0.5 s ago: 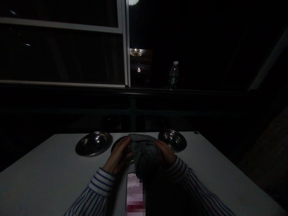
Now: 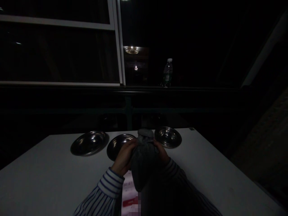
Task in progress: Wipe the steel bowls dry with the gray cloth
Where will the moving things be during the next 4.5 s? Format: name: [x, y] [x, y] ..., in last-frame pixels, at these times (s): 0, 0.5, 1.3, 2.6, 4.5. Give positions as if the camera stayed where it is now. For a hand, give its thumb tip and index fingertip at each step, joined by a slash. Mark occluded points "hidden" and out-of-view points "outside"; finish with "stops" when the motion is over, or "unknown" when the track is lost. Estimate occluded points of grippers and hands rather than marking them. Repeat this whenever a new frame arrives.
gray cloth: [144, 157] [147, 145] [152, 150] [127, 133] [114, 155]

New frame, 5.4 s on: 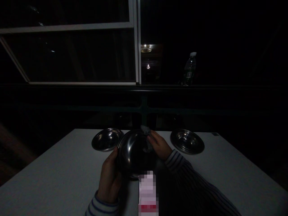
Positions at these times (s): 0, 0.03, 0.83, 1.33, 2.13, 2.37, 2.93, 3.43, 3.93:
gray cloth: [147, 138] [146, 138] [149, 139] [153, 143] [131, 156] [137, 138] [141, 144] [124, 165] [130, 144]
shallow steel bowl: [136, 154] [136, 153] [135, 152] [137, 149] [143, 148] [137, 155] [137, 151] [137, 153] [137, 156]
left hand: [122, 148]/[126, 145] [121, 148]/[125, 145] [124, 157]/[122, 147] [123, 149]/[128, 141] [130, 151]/[135, 147] [126, 149]/[134, 145] [122, 149]/[127, 145] unknown
right hand: [145, 138]/[140, 131] [147, 137]/[143, 130] [151, 142]/[146, 130] [149, 157]/[147, 145] [136, 164]/[130, 156] [139, 150]/[135, 138] [142, 156]/[138, 144] [134, 166]/[127, 157] [136, 150]/[132, 141]

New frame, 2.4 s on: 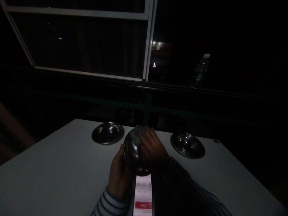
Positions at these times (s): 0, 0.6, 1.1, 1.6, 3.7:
gray cloth: [139, 136] [143, 142] [124, 161] [132, 140] [132, 152]
shallow steel bowl: [139, 152] [138, 149] [138, 151] [138, 154] [142, 145]
left hand: [127, 145]/[136, 142] [123, 145]/[129, 142] unknown
right hand: [140, 148]/[137, 136] [142, 154]/[140, 142] [133, 163]/[128, 153] [138, 147]/[134, 138] [140, 157]/[134, 149]

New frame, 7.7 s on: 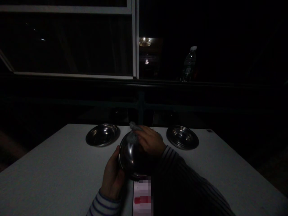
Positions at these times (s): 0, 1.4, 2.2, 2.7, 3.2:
gray cloth: [134, 132] [168, 148] [146, 147] [148, 153] [126, 148]
shallow steel bowl: [136, 155] [140, 143] [128, 147] stops
left hand: [129, 154]/[130, 145] [152, 155]/[152, 155] [134, 140]/[135, 137] [141, 155]/[146, 149] [124, 140]/[132, 139]
right hand: [139, 138]/[133, 132] [174, 145]/[167, 136] [158, 139]/[152, 137] [156, 133]/[151, 130] [138, 167]/[129, 158]

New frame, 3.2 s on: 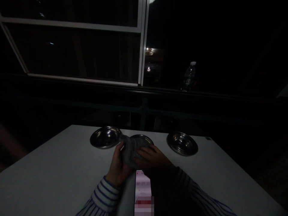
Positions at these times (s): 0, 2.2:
shallow steel bowl: [142, 144] [136, 148]
left hand: [130, 142]/[137, 141] [123, 148]/[126, 146]
right hand: [142, 169]/[134, 160] [132, 151]/[128, 154]

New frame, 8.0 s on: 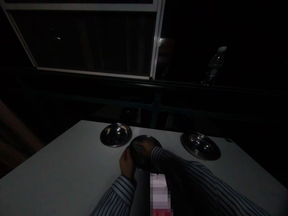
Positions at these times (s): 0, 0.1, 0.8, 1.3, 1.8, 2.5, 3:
gray cloth: [139, 148] [143, 140] [138, 166] [167, 151] [196, 182] hidden hidden
shallow steel bowl: [146, 153] [145, 153] [148, 151] [146, 152] [148, 153] [148, 149] [166, 147]
left hand: [129, 149]/[130, 146] [129, 149]/[131, 147] [130, 149]/[131, 145] [129, 149]/[129, 144] [132, 151]/[132, 146] [134, 150]/[132, 144] [153, 148]/[151, 144]
right hand: [139, 149]/[136, 146] [142, 144]/[139, 139] [139, 163]/[136, 163] [172, 159]/[164, 153] [206, 197]/[190, 182] [165, 154]/[160, 153] [184, 152]/[178, 150]

